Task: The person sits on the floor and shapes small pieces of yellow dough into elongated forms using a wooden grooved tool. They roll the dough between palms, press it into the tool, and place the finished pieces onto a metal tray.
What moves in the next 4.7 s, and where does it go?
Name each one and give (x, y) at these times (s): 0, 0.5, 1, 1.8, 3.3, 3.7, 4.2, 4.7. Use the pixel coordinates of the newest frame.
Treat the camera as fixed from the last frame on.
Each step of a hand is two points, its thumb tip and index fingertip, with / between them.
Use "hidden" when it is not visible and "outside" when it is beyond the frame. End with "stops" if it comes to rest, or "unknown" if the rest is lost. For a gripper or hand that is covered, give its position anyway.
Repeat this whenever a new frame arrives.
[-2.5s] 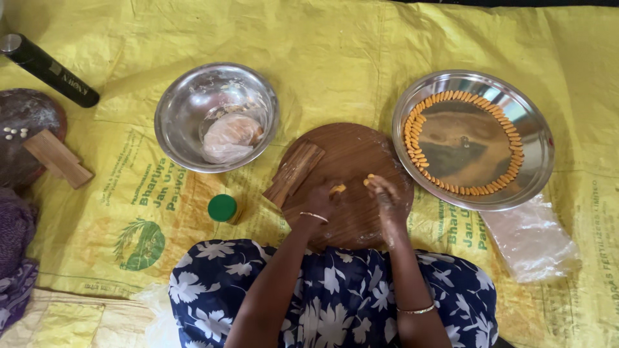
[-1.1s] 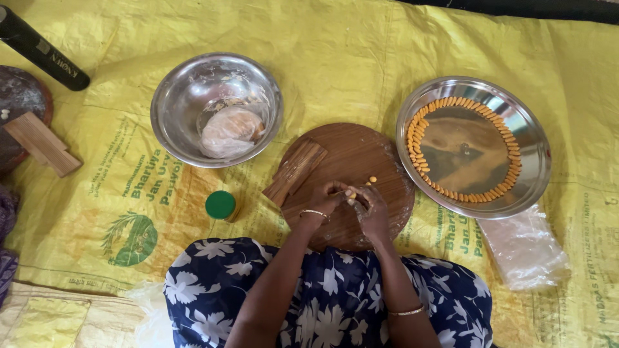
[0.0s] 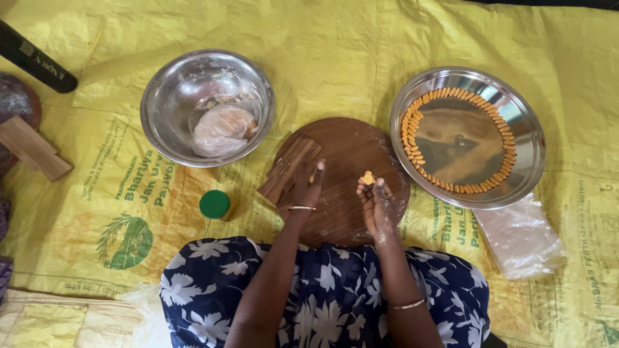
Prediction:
small yellow dough piece: (368, 180) (363, 179) (349, 184) hidden hidden hidden (372, 181) (363, 183)
left hand: (323, 167)/(322, 163) (323, 179)/(320, 172) (338, 175)/(343, 172) (376, 180)/(362, 153) (384, 186)/(375, 158) (386, 189)/(377, 155) (317, 183)/(313, 168) (315, 184)/(311, 170)
right hand: (377, 182)/(370, 182) (365, 186)/(364, 179) (355, 187)/(354, 182) (395, 186)/(362, 173) (399, 186)/(366, 174) (379, 189)/(348, 177) (376, 184)/(371, 174) (395, 184)/(398, 175)

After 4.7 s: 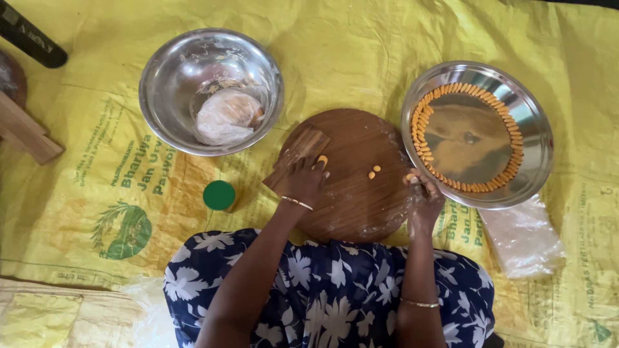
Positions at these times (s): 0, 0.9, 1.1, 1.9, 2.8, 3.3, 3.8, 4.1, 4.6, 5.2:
wooden grooved tool: (297, 158) (304, 158) (302, 158) (304, 154) (308, 158) (311, 164) stops
long yellow dough lump: (322, 161) hidden hidden (299, 188) stops
small yellow dough piece: (413, 179) hidden hidden hidden hidden (343, 156) (325, 160) (323, 160) (321, 164) hidden
left hand: (325, 174)/(321, 160) (321, 184)/(326, 169) (307, 194)/(312, 179) (293, 185)/(277, 152) (300, 170)/(293, 138) (305, 156)/(306, 143) stops
right hand: (409, 177)/(412, 169) (383, 190)/(382, 182) (385, 189)/(386, 180) (395, 188)/(392, 180) (352, 159)/(352, 154) (347, 154)/(342, 155) (327, 162)/(329, 156) (324, 162)/(326, 156) (321, 165)/(327, 160) (317, 166)/(322, 162)

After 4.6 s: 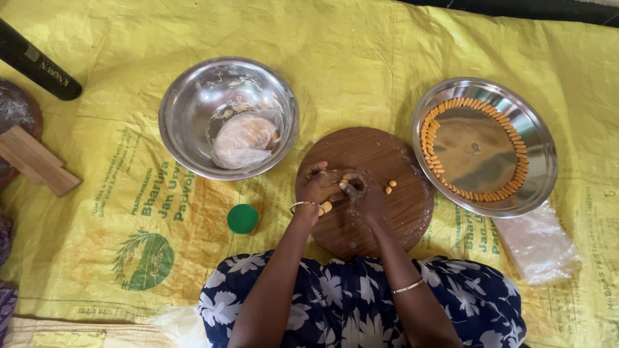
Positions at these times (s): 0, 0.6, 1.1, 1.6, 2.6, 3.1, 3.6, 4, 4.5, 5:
small yellow dough piece: (343, 183) hidden hidden hidden (347, 185) (350, 183) (354, 181) (355, 183) (359, 181) (361, 180)
right hand: (343, 184)/(348, 178) (341, 185)/(344, 181) (339, 184)/(350, 173) (340, 183)/(357, 171) (346, 180)/(358, 172) (349, 179)/(361, 172) (356, 179)/(359, 177) (358, 182)/(360, 179) (361, 180)/(362, 177) (364, 178)/(366, 175)

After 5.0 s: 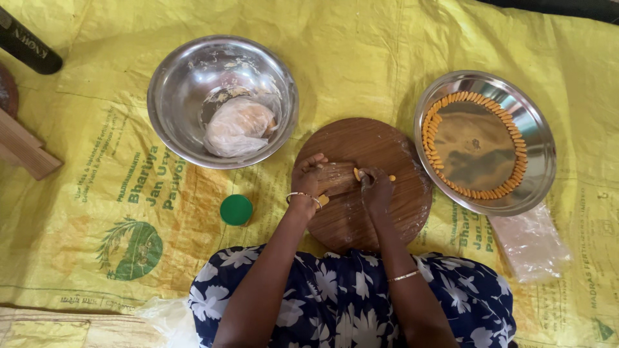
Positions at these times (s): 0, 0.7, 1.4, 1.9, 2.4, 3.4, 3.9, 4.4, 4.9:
small yellow dough piece: (392, 178) hidden hidden hidden hidden (346, 173) (348, 175) (351, 174) (355, 172)
small yellow dough piece: (357, 174) (370, 180) stops
right hand: (360, 173)/(363, 170) (395, 182)/(389, 173) (344, 179)/(347, 174) (338, 179)/(342, 178) (340, 175)/(351, 170) (345, 169)/(352, 169) (350, 174)/(352, 170) (353, 174)/(356, 174) (359, 172)/(361, 170)

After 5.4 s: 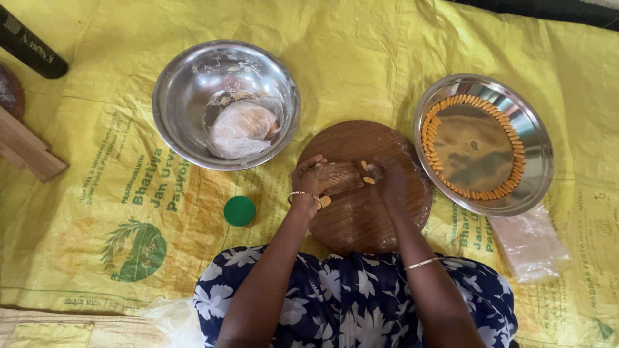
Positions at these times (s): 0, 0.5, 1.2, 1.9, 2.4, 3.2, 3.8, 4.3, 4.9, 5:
right hand: (372, 167)/(376, 161) (383, 185)/(386, 177) (337, 181)/(338, 173) (335, 177)/(346, 168) (338, 175)/(350, 168) (340, 175)/(354, 170) (349, 175)/(353, 167) (348, 177)/(348, 174) (352, 173)/(352, 172) (353, 171)/(354, 171)

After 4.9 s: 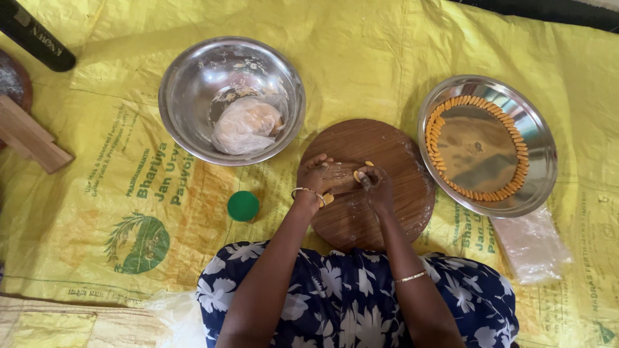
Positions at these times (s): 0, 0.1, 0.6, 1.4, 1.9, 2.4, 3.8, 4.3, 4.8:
wooden grooved tool: (333, 178) (332, 178) (333, 177) (326, 177) (358, 168) stops
small yellow dough piece: (357, 176) (357, 175) (360, 173) (421, 179) (447, 176) (493, 165) (440, 174) stops
left hand: (325, 165)/(327, 156) (325, 165)/(327, 157) (324, 166)/(326, 156) (301, 166)/(297, 158) (317, 167)/(318, 153) (407, 220)/(411, 205) (415, 215)/(410, 201) stops
right hand: (359, 173)/(360, 172) (360, 171)/(361, 171) (364, 172)/(365, 170) (424, 180)/(422, 173) (446, 176)/(444, 169) (490, 166)/(494, 160) (443, 177)/(445, 170) (440, 176)/(444, 164) (442, 176)/(446, 165)

